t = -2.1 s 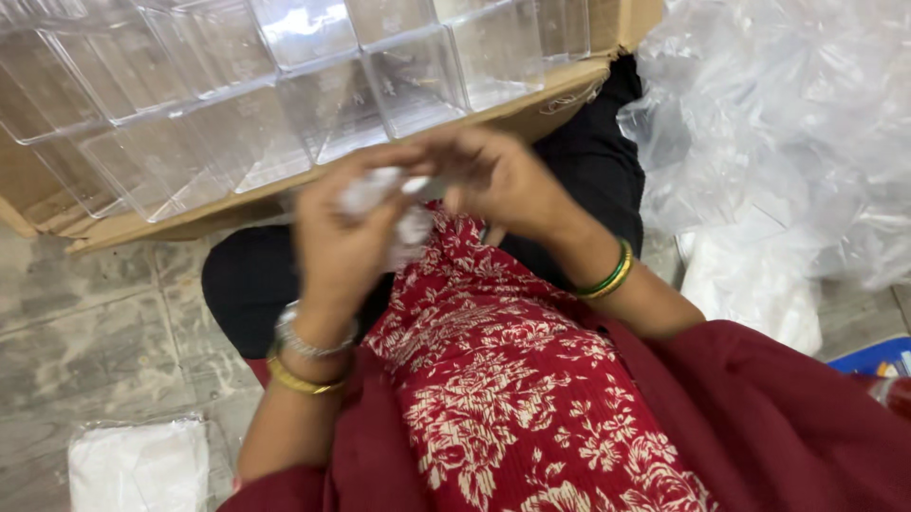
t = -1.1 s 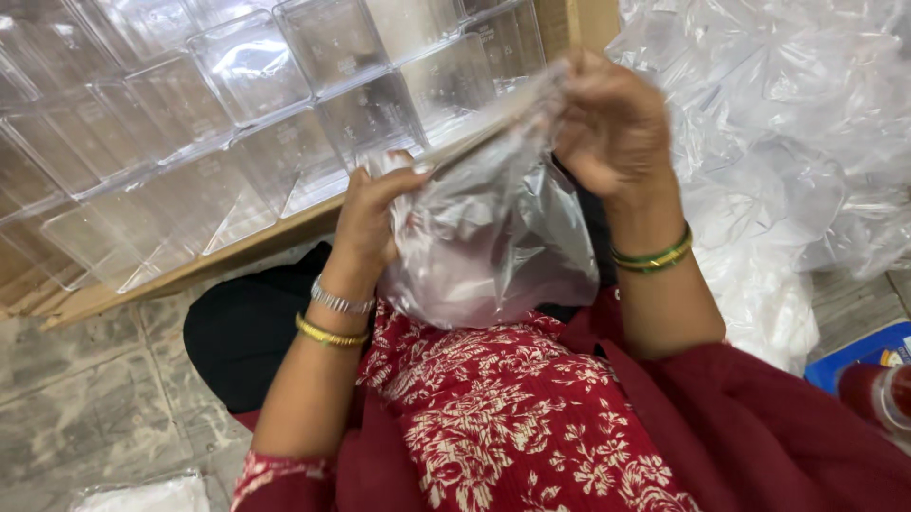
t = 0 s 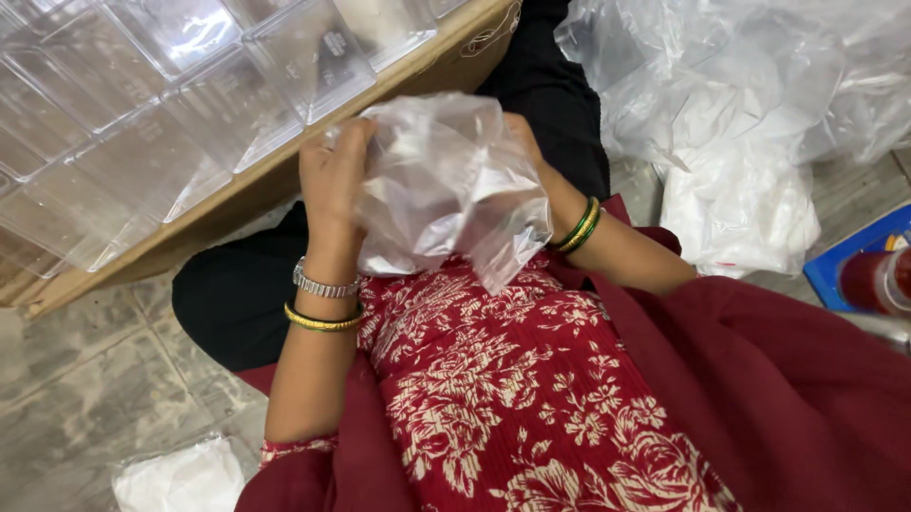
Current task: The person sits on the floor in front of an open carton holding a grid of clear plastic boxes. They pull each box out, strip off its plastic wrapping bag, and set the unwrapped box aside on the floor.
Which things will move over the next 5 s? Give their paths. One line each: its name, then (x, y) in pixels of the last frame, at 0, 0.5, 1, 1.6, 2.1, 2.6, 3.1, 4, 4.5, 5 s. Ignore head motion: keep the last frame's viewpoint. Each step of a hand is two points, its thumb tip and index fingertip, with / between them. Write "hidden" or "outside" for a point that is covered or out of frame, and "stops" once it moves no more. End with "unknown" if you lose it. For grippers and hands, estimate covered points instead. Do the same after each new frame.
bunch of clear plastic bags: (387, 235) (409, 233) (424, 204) (398, 203) (381, 204) (297, 186) (326, 175) (367, 173) (397, 166) (382, 178)
clear plastic bag: (455, 192) (567, 62) outside hidden hidden hidden hidden hidden hidden hidden
clear plastic bag: hidden hidden hidden hidden (378, 156) (355, 129) (297, 113) outside outside hidden
clear plastic box: (448, 164) (572, 62) outside hidden hidden hidden hidden hidden hidden hidden
clear plastic box: hidden hidden hidden hidden (291, 47) (303, 57) (316, 64) outside outside hidden
left hand: (365, 114)/(375, 139) (409, 161)/(387, 141) (404, 151)/(401, 130) (329, 133)/(317, 131) (280, 106)/(317, 132) (247, 70)/(257, 93) (277, 74)/(296, 80) (375, 135)/(358, 105) (402, 135)/(394, 102) (385, 130)/(375, 130)
right hand: (448, 146)/(413, 132) (620, 42)/(613, 9) outside (428, 107)/(442, 91) (387, 44)/(383, 78) (343, 15)/outside (372, 15)/outside outside outside (431, 115)/(426, 88)

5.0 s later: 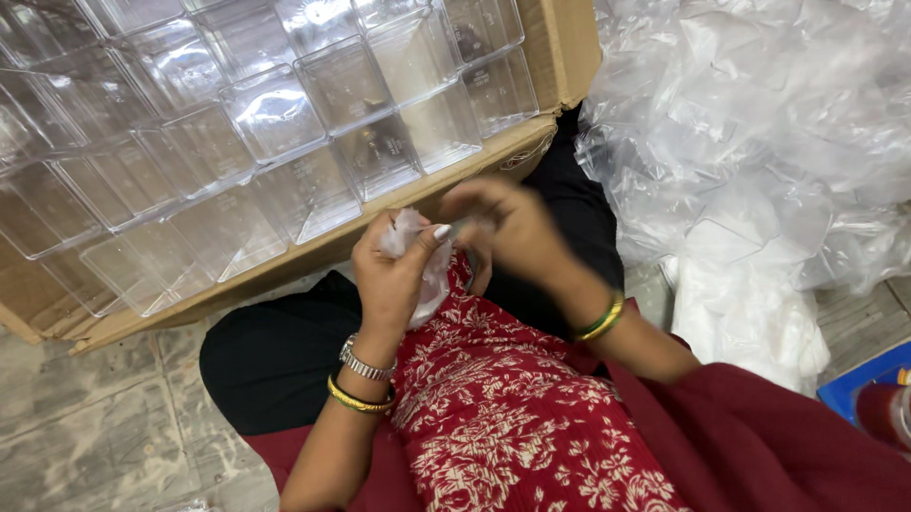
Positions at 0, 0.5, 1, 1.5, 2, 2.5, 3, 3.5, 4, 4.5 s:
bunch of clear plastic bags: (424, 270) (397, 282) (390, 265) (400, 303) (305, 252) (311, 245) (281, 245) (288, 250) (394, 322) (402, 320)
clear plastic bag: hidden hidden hidden (403, 268) (352, 227) (337, 207) (307, 218) (343, 235) (451, 303) (695, 148)
clear plastic box: hidden (223, 222) (223, 222) (223, 222) (223, 222) (281, 176) (284, 184) (329, 196) (448, 275) (685, 142)
left hand: (434, 230)/(425, 229) (373, 232)/(370, 236) (352, 225)/(347, 219) (337, 231)/(362, 248) (262, 180)/(262, 198) (251, 165)/(258, 170) (248, 173)/(239, 165) (285, 198)/(307, 199) (390, 237)/(401, 257) (379, 250)/(370, 229)
right hand: (473, 221)/(472, 198) (413, 222)/(414, 209) (421, 210)/(413, 207) (419, 192)/(410, 213) (366, 159)/(365, 131) (335, 160)/(313, 119) (325, 156)/(310, 127) (380, 164)/(360, 128) (455, 231)/(422, 248) (700, 156)/(734, 135)

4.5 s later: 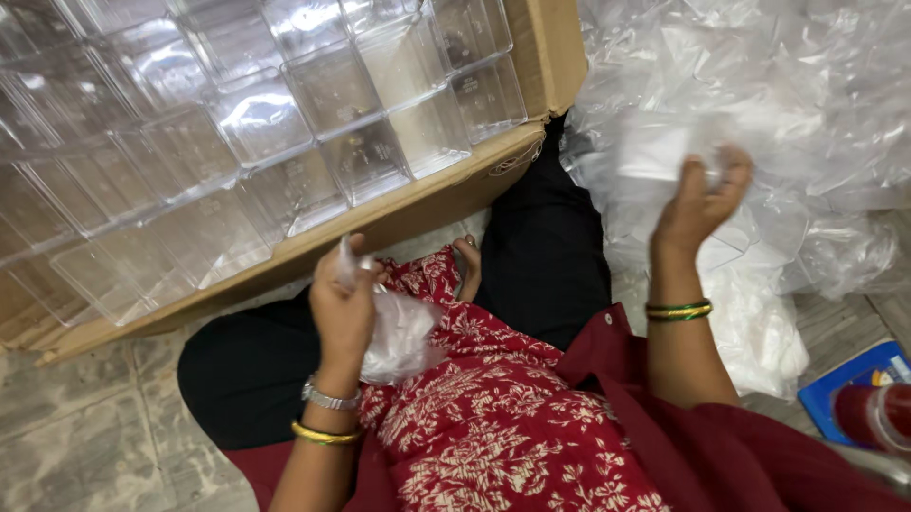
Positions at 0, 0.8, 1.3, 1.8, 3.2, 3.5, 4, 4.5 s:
bunch of clear plastic bags: (393, 330) (209, 353) (242, 321) (365, 302) (371, 228) (371, 227) (399, 306) (414, 338)
clear plastic bag: hidden hidden hidden hidden (437, 197) (431, 198) (462, 266) (493, 329)
clear plastic box: hidden hidden hidden hidden (370, 140) (390, 155) (457, 230) (486, 300)
left hand: (370, 259)/(360, 237) (127, 256)/(96, 278) (219, 223)/(206, 228) (300, 232)/(309, 196) (338, 141)/(344, 157) (338, 136)/(329, 140) (397, 210)/(407, 207) (445, 239)/(438, 266)
right hand: (685, 167)/(718, 147) (396, 179)/(387, 154) (333, 187)/(345, 112) (370, 239)/(369, 227) (417, 95)/(414, 76) (422, 113)/(406, 101) (493, 182)/(444, 183) (522, 269)/(463, 284)

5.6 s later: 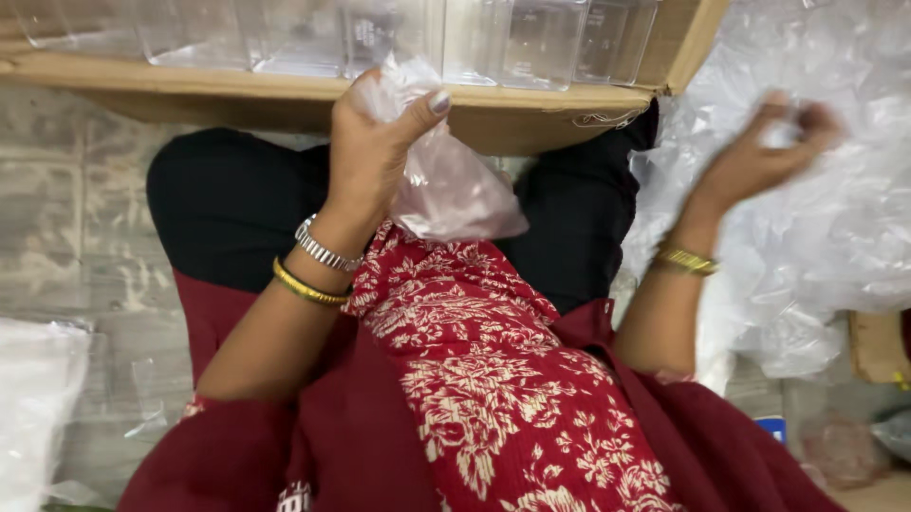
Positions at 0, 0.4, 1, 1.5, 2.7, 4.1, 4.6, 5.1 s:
bunch of clear plastic bags: (444, 182) (415, 174) (367, 145) (346, 100) (390, 191) (458, 223) (363, 164) (130, 55)
clear plastic bag: hidden hidden (396, 127) (392, 34) (437, 237) (571, 217) hidden hidden
clear plastic box: hidden hidden (367, 10) (384, 27) (472, 215) (590, 234) hidden hidden
left hand: (444, 104)/(432, 92) (391, 100)/(373, 86) (327, 66)/(347, 99) outside (457, 140)/(455, 137) (528, 141)/(515, 145) (321, 44)/(333, 33) outside
right hand: (756, 94)/(794, 96) (462, 107)/(461, 95) (453, 97)/(437, 118) (444, 1)/outside (504, 199)/(487, 170) (641, 200)/(623, 189) (807, 227)/(834, 254) (752, 25)/(774, 6)

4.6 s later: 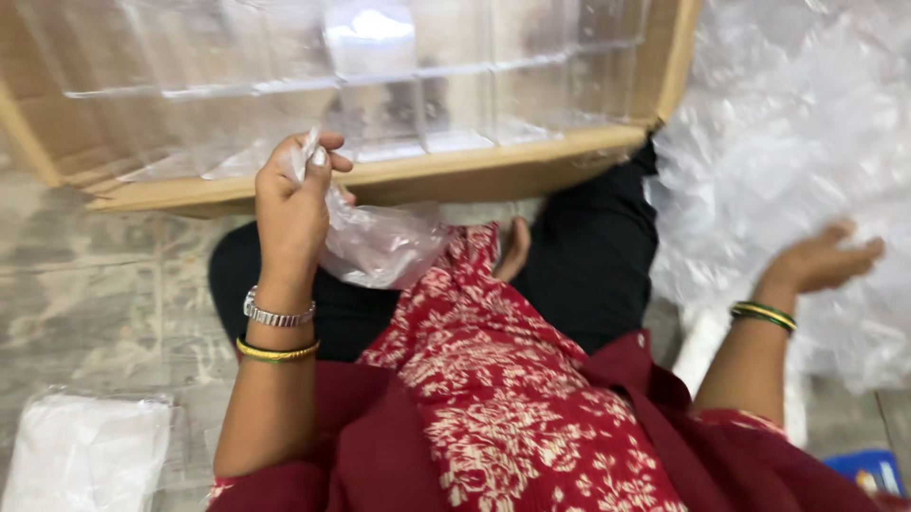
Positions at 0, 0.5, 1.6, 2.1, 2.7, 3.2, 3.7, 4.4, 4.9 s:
bunch of clear plastic bags: (373, 239) (190, 180) (200, 184) (140, 132) (127, 137) (185, 156) (273, 184) (308, 284) (322, 257)
row of clear plastic boxes: hidden hidden (370, 32) (371, 35) (387, 33) (391, 70) (387, 125) stops
left hand: (327, 151)/(336, 140) (148, 33)/(79, 25) (198, 53)/outside (200, 60)/(170, 5) (226, 68)/outside unknown
right hand: (846, 227)/(886, 251) (715, 56)/(732, 37) (532, 57)/outside (553, 45)/outside (564, 30)/outside (613, 24)/outside (548, 81)/(566, 46) (424, 254)/(409, 221) (456, 239)/(461, 206)

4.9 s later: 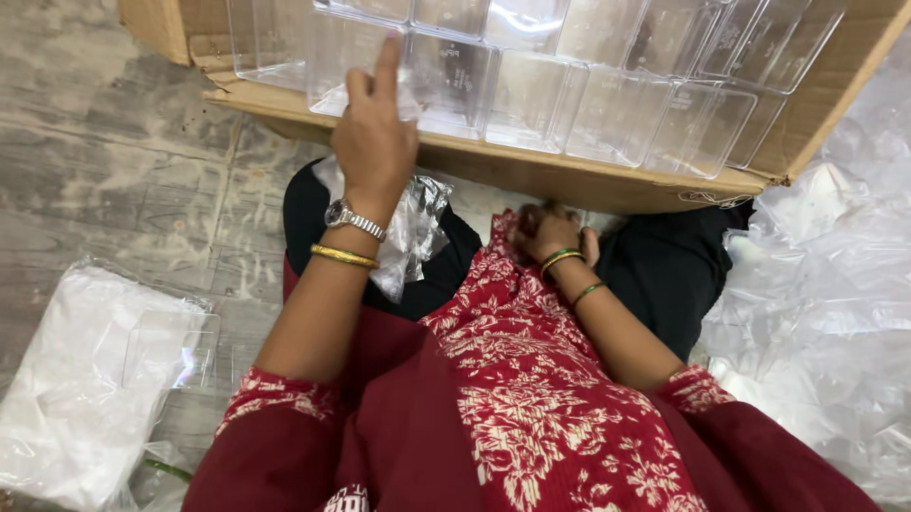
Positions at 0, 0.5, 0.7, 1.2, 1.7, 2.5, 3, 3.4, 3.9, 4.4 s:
bunch of clear plastic bags: (401, 220) (350, 151) (310, 132) (384, 257) (417, 262) (424, 288) (422, 292) (425, 286) (381, 239) (465, 228)
clear plastic box: (448, 85) (443, 84) (454, 102) (461, 220) (484, 235) (500, 233) (517, 233) (511, 232) (434, 89) (432, 97)
clear plastic lid: hidden (519, 229) (544, 254) (505, 231) (513, 244) (542, 236) (551, 234) (543, 235) hidden hidden
left hand: (411, 111)/(381, 29) (425, 36)/(421, 16) (431, 70)/(413, 39) (428, 175)/(429, 145) (510, 204)/(496, 217) (508, 212)/(511, 191) (519, 216)/(518, 176) (509, 211)/(513, 174) (377, 159)/(336, 125) (474, 163)/(485, 130)
right hand: (509, 235)/(522, 204) (510, 261)/(525, 205) (529, 264)/(560, 194) (492, 245)/(529, 180) (555, 246)/(515, 205) (525, 266)/(558, 173) (538, 269)/(575, 170) (530, 279)/(561, 169) (410, 121)/(469, 26) (496, 178)/(503, 155)

